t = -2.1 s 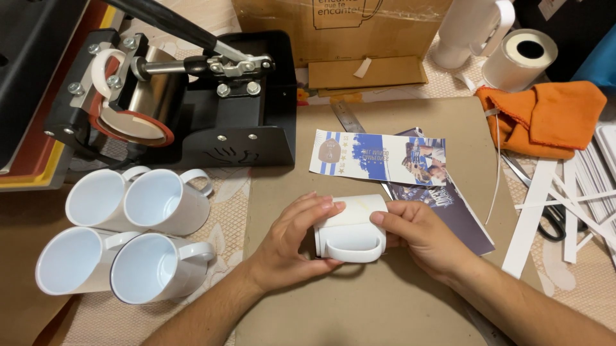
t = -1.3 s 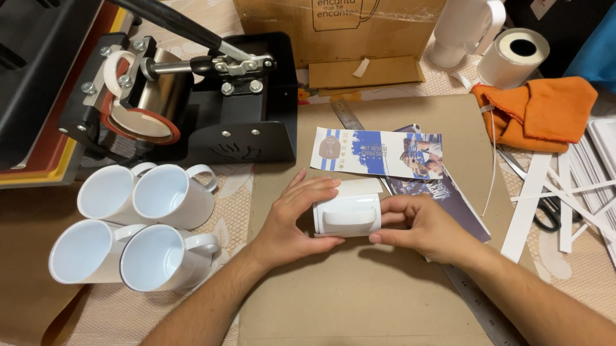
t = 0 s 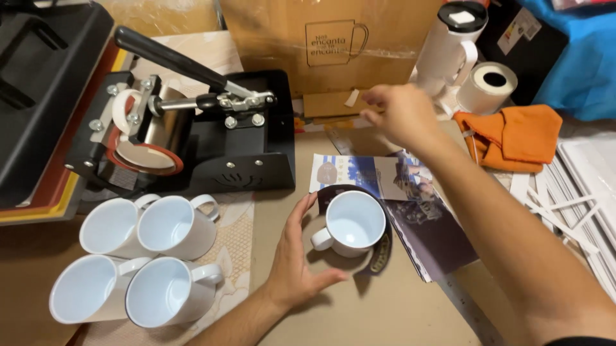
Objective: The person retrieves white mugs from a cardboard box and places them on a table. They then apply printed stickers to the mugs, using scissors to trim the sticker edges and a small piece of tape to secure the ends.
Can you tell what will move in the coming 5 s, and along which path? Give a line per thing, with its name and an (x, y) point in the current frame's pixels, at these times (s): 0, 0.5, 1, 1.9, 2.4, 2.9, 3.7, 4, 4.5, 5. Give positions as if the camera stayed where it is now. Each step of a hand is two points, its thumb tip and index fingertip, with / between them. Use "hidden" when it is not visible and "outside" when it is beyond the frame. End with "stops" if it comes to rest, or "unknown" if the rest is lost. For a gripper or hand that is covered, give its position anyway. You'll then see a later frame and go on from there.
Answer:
strip of white tape: hidden (372, 190) outside (417, 176) (432, 200) (426, 204) (387, 189) (431, 199) (394, 183) (381, 190)
left hand: (343, 277)/(306, 198) (302, 253)/(293, 199) (299, 248)/(294, 199) (393, 186)/(395, 188) (422, 205)/(421, 207) (423, 213)/(424, 211) (382, 188)/(383, 189) (403, 199)/(407, 202) (388, 186)/(390, 183) (371, 184)/(370, 186)
right hand: (362, 115)/(365, 102) (356, 106)/(355, 110) (357, 111)/(350, 113) (438, 185)/(448, 160) (445, 199)/(472, 187) (438, 204)/(448, 198) outside (463, 212)/(466, 136) (461, 108)/(474, 81) outside

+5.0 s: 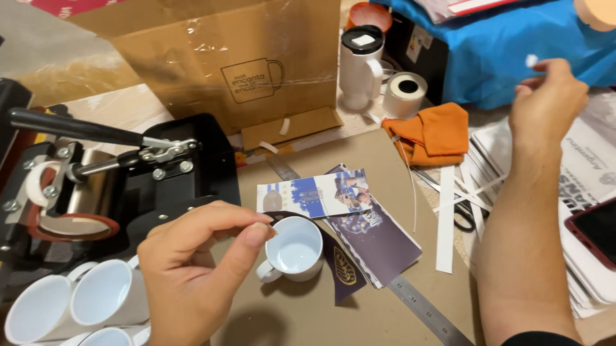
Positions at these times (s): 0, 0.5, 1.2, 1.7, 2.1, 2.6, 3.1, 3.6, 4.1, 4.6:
black-handled scissors: (454, 206) (454, 206) (454, 206) (454, 206) (454, 206) (456, 174) (458, 141) (518, 90) (325, 235) (300, 243)
strip of white tape: (272, 228) (291, 226) (316, 224) (309, 222) (295, 202) (279, 209) (263, 186) (265, 167) (289, 168) (250, 129)
left hand: (260, 225)/(263, 226) (310, 232)/(296, 198) (301, 228)/(296, 213) (292, 224)/(288, 226) (273, 218)/(271, 213) (256, 228)/(252, 221) (247, 225)/(239, 203) (264, 226)/(244, 188) (303, 240)/(269, 191) (282, 219)/(250, 153)
right hand: (517, 89)/(532, 68) (407, 162)/(379, 186) (405, 189)/(361, 205) (397, 168)/(356, 134) (425, 173)/(430, 173) (428, 179)/(440, 173) (467, 118)/(466, 116) (562, 64)/(573, 61) (330, 238)/(325, 231) (316, 223)/(299, 233)

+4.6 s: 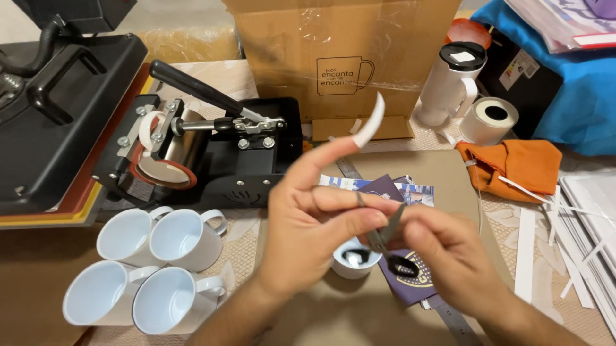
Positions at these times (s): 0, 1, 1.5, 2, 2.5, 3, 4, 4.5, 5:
black-handled scissors: (383, 242) (375, 248) (376, 245) (377, 242) (376, 238) (380, 235) (488, 217) (496, 229) (496, 229)
strip of white tape: (371, 121) (345, 153) (360, 166) (360, 170) (359, 167) (327, 175) (291, 136) (366, 182) (374, 186)
short piece of white tape: hidden hidden hidden hidden hidden (371, 152) (346, 190) (407, 237) (406, 239)
left hand: (383, 214)/(358, 144) (316, 159)/(319, 162) (327, 169)/(334, 177) (327, 170)/(329, 182) (326, 168)/(328, 178) (317, 161)/(320, 171) (324, 190)/(279, 148) (383, 240)/(350, 192) (389, 243)/(356, 194)
right hand: (403, 227)/(377, 233) (348, 271)/(364, 256) (345, 268)/(364, 255) (345, 267)/(368, 256) (347, 261)/(369, 255) (352, 257)/(371, 251) (505, 243)/(490, 222) (424, 264)/(430, 216) (414, 254)/(417, 238)

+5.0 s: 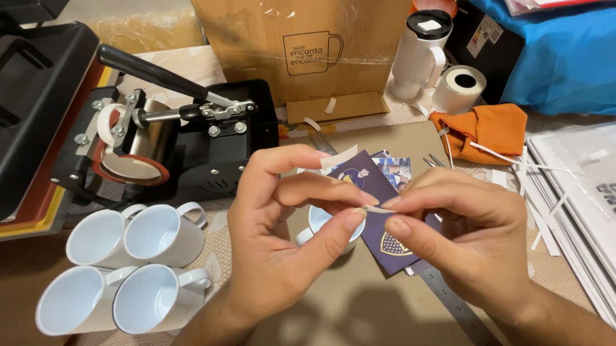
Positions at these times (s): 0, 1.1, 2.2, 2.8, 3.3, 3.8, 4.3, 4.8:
white ceramic mug: (335, 228) (335, 228) (337, 218) (331, 210) (338, 208) (344, 221) (345, 249) (346, 250)
purple printed sheet with gold crest and white back: (377, 216) (378, 212) (362, 239) (360, 204) (366, 201) (320, 216) (345, 229) (340, 230)
strip of white tape: (340, 158) (283, 183) (287, 166) (287, 174) (289, 178) (298, 175) (311, 206) (308, 209)
short piece of white tape: (377, 209) (392, 166) hidden hidden (368, 149) (363, 167) (359, 182) (354, 213)
left hand: (359, 214)/(322, 167) (325, 254)/(281, 189) (332, 249)/(284, 174) (339, 253)/(282, 183) (349, 252)/(285, 184) (344, 251)/(297, 187) (344, 277)/(306, 210) (344, 281)/(301, 215)
right hand: (388, 223)/(390, 207) (387, 201)/(395, 169) (370, 241)/(344, 167) (355, 231)/(367, 157) (340, 241)/(369, 152) (356, 205)/(360, 157) (368, 233)/(358, 192) (361, 234)/(360, 217)

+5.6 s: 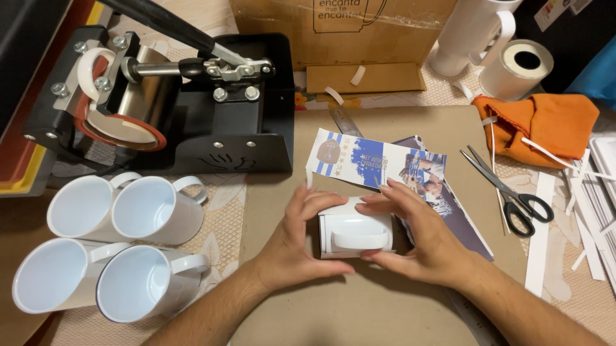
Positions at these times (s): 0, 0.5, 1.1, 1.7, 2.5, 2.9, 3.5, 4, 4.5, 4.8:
white ceramic mug: (355, 229) (357, 218) (346, 209) (350, 209) (360, 223) (361, 230) (364, 226) (368, 212) (363, 252) (332, 227)
purple printed sheet with gold crest and white back: (348, 207) (355, 194) (343, 188) (345, 222) (360, 201) (366, 206) (367, 207) (367, 203) (359, 266) (329, 239)
strip of white tape: (309, 179) (310, 153) (310, 141) (311, 143) (339, 196) (357, 230) hidden hidden hidden hidden
left hand: (353, 271)/(306, 185) (352, 248)/(305, 159) (349, 237)/(306, 150) (350, 237)/(307, 151) (358, 254)/(326, 188) (361, 250)/(349, 231) (356, 256)/(335, 243) (371, 288)/(388, 320) (336, 268)/(357, 207) (318, 245)/(337, 192)
right hand: (365, 258)/(383, 189) (395, 230)/(395, 202) (367, 218)/(378, 221) (366, 216)/(381, 199) (382, 217)/(380, 170) (386, 232)/(369, 222) (427, 192)/(438, 175) (388, 219)/(402, 164) (393, 277)/(370, 199) (366, 250)/(397, 143)

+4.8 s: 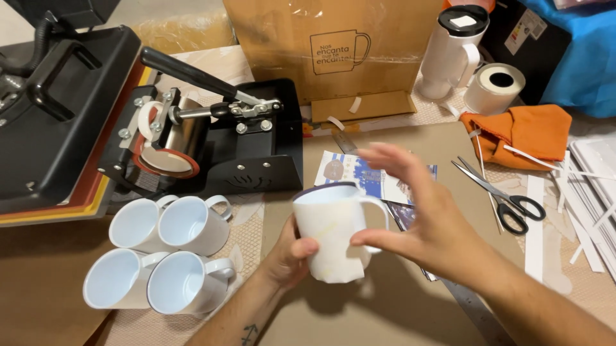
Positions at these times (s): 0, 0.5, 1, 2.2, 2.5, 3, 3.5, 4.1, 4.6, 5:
white ceramic mug: (332, 232) (332, 222) (319, 216) (322, 220) (323, 223) (324, 221) (328, 222) (311, 207) (309, 207) (326, 226)
purple printed sheet with gold crest and white back: (330, 242) (329, 237) (324, 236) (331, 240) (334, 244) (335, 240) (336, 239) (311, 219) (315, 223) (320, 189)
left hand: (319, 244)/(337, 205) (327, 245)/(329, 197) (332, 244)/(312, 195) (338, 249)/(312, 197) (337, 255)/(317, 199) (336, 251)/(325, 208) (335, 249)/(315, 196) (310, 230)/(299, 188) (314, 237)/(289, 187) (340, 270)/(305, 190)
right hand: (356, 243)/(373, 156) (373, 226)/(386, 175) (366, 254)/(367, 254) (354, 241)/(363, 241) (353, 250)/(375, 212) (352, 248)/(390, 233) (356, 233)/(398, 234) (350, 235)/(361, 224) (348, 242)/(358, 244) (378, 252)/(370, 237)

